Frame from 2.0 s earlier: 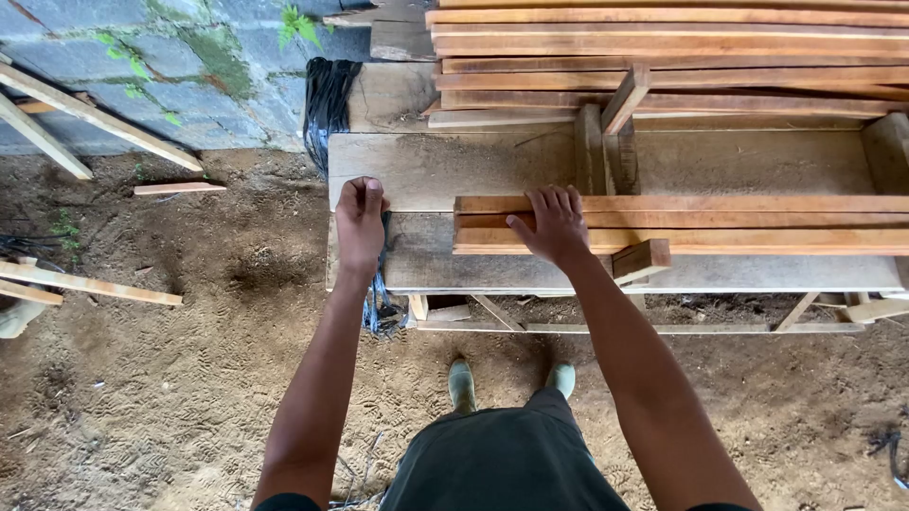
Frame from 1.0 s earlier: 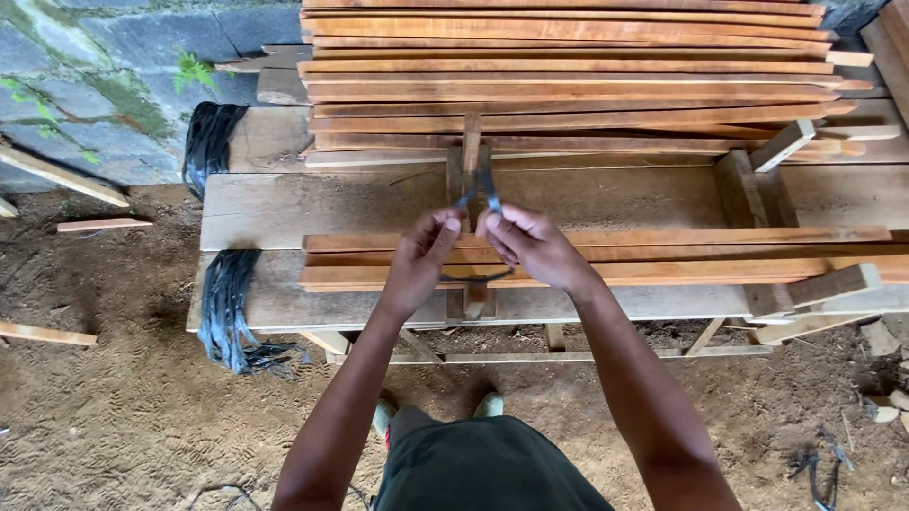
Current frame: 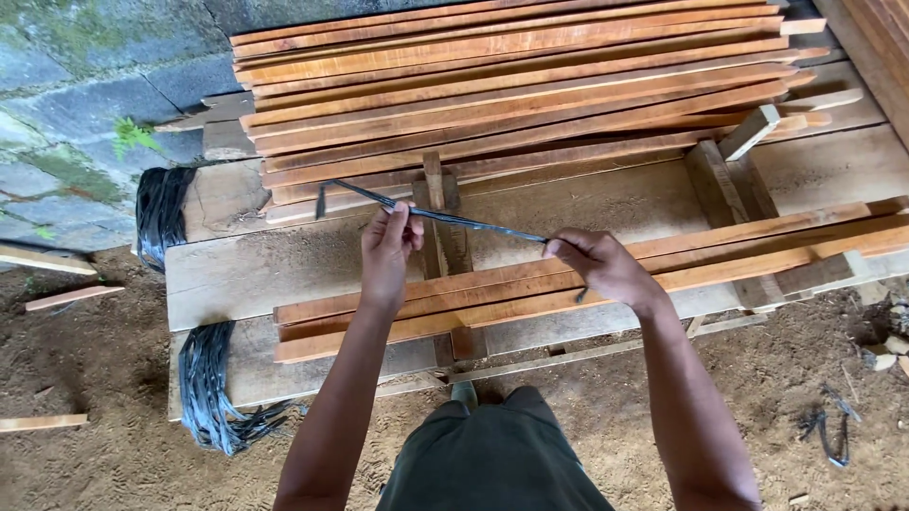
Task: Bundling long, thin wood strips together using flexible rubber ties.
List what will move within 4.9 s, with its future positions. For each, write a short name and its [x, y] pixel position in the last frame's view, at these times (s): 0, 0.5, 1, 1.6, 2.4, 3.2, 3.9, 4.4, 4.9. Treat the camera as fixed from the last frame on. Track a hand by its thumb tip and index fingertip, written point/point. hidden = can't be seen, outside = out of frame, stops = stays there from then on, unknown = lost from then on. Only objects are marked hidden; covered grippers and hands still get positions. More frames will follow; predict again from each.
black rubber tie: [462, 221] [450, 206] [519, 205] [568, 203] [510, 250] [533, 257] [565, 279] [519, 258] [516, 290]
left hand: [400, 205]/[414, 211] [349, 195]/[360, 196] [423, 195]/[432, 201] [536, 196]/[544, 202] [550, 337]/[550, 316] [524, 329]/[521, 318] [521, 343]/[540, 329] [523, 353]/[528, 335] [502, 302]/[510, 295]
right hand: [552, 248]/[550, 267] [595, 227]/[591, 240] [671, 222]/[671, 220] [606, 213]/[604, 214] [544, 253]/[541, 254] [550, 249]/[545, 246] [557, 261]/[538, 263] [526, 248]/[514, 249] [503, 254]/[496, 259]

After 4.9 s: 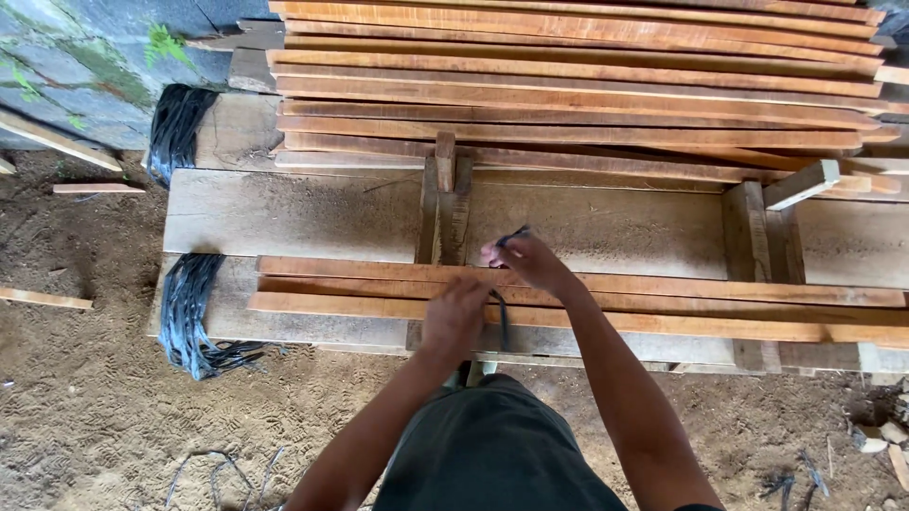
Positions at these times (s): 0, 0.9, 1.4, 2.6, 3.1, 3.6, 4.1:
black rubber tie: [497, 291] [486, 282] [497, 255] [489, 269] [490, 288] [490, 279] [488, 280]
left hand: [480, 299]/[489, 294] [486, 232]/[477, 234] [495, 258]/[489, 259] [502, 250]/[498, 244] [491, 255]/[499, 266] [482, 240]/[497, 259] [492, 242]/[496, 252]
right hand: [493, 250]/[486, 253] [494, 256]/[493, 252] [496, 204]/[492, 207] [503, 232]/[498, 244] [515, 255]/[506, 252] [513, 258]/[498, 246] [504, 262]/[505, 255]

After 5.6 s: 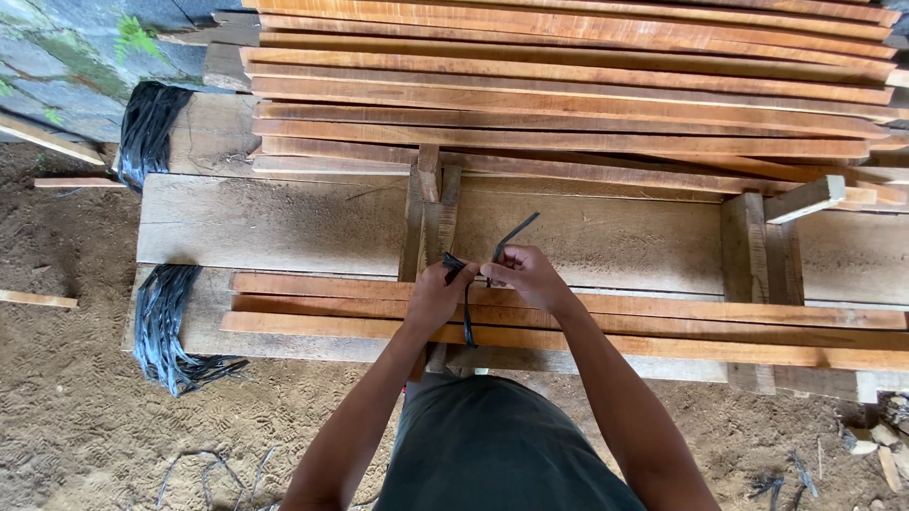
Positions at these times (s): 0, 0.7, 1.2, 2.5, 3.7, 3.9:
bundle of long wood strips: [571, 321] [571, 321] [571, 321] [571, 321] [543, 315] [535, 310]
left hand: [475, 261]/[470, 282] [471, 259]/[473, 274] [471, 259]/[472, 267] [464, 260]/[473, 288] [447, 289]/[464, 308] [454, 288]/[472, 308]
right hand: [484, 269]/[494, 278] [490, 236]/[488, 239] [492, 261]/[493, 260] [484, 216]/[476, 238] [465, 255]/[466, 261] [462, 261]/[473, 267]

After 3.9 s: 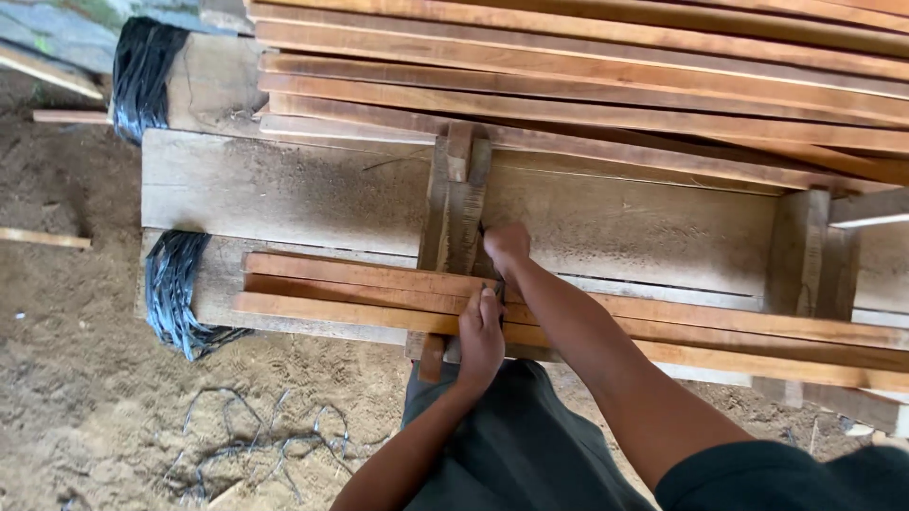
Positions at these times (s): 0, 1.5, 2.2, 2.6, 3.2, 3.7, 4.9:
bundle of long wood strips: [574, 321] [579, 323] [582, 337] [569, 323] [589, 342] [578, 319] [586, 340]
left hand: [483, 290]/[502, 311] [478, 285]/[498, 311] [485, 281]/[496, 308] [482, 271]/[494, 302] [493, 280]/[508, 306] [494, 271]/[502, 306] [486, 287]/[502, 315]
right hand: [487, 245]/[498, 251] [485, 225]/[488, 241] [507, 218]/[503, 238] [485, 229]/[493, 240] [510, 220]/[505, 238] [491, 229]/[496, 243] [499, 220]/[498, 239]

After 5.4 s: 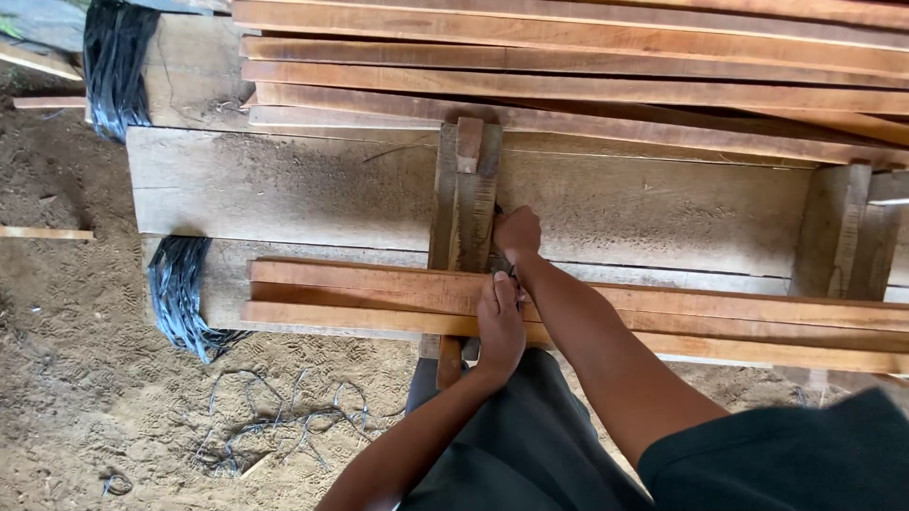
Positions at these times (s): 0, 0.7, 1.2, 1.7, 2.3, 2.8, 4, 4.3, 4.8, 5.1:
black rubber tie: [514, 280] [516, 294] [508, 294] [507, 299] [505, 299] [510, 315] stops
bundle of long wood strips: [582, 314] [623, 342] stops
left hand: [498, 269]/[518, 294] [508, 230]/[512, 254] [488, 226]/[499, 248] [494, 276]/[492, 268] [510, 273]/[508, 280] [509, 272]/[513, 278] [511, 280]/[509, 279] [508, 277]/[508, 274] [508, 279]/[506, 277] [510, 287]/[488, 273]
right hand: [498, 217]/[508, 230] [563, 244]/[559, 262] [521, 321]/[512, 286] [516, 317]/[509, 285] [513, 324]/[510, 300] [539, 340]/[531, 350] [515, 280]/[515, 265] [517, 295]/[521, 283] [518, 301]/[513, 288] [523, 302]/[516, 296]

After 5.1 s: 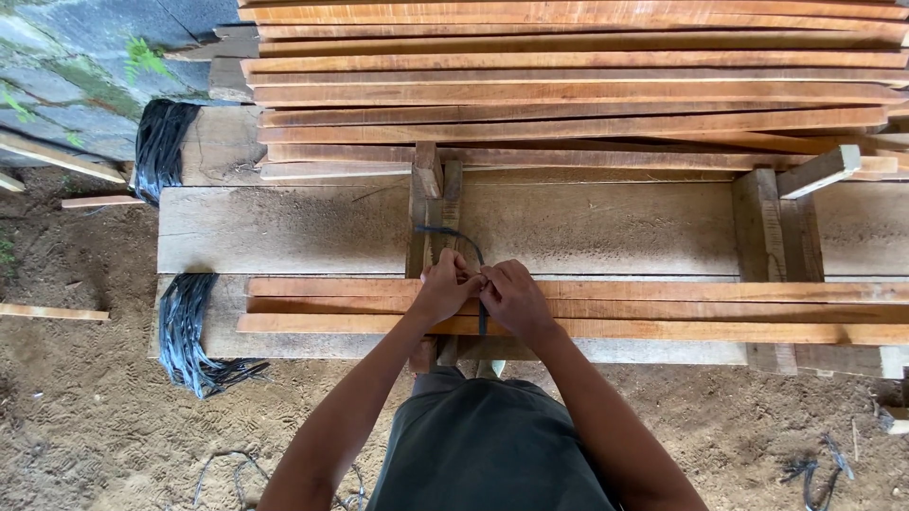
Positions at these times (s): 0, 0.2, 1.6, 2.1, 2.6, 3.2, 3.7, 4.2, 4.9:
left hand: [481, 280]/[462, 270] [481, 283]/[460, 267] [468, 276]/[456, 248] [488, 285]/[477, 284] [481, 281]/[469, 284] [457, 272]/[458, 264] [477, 287]/[465, 286] [471, 276]/[472, 285] [474, 285]/[465, 309]
right hand: [488, 281]/[481, 274] [489, 283]/[480, 272] [476, 269]/[491, 280] [478, 266]/[485, 278] [471, 257]/[476, 253] [464, 249]/[473, 243] [464, 248]/[476, 245] [463, 245]/[474, 248] [464, 242]/[460, 236]

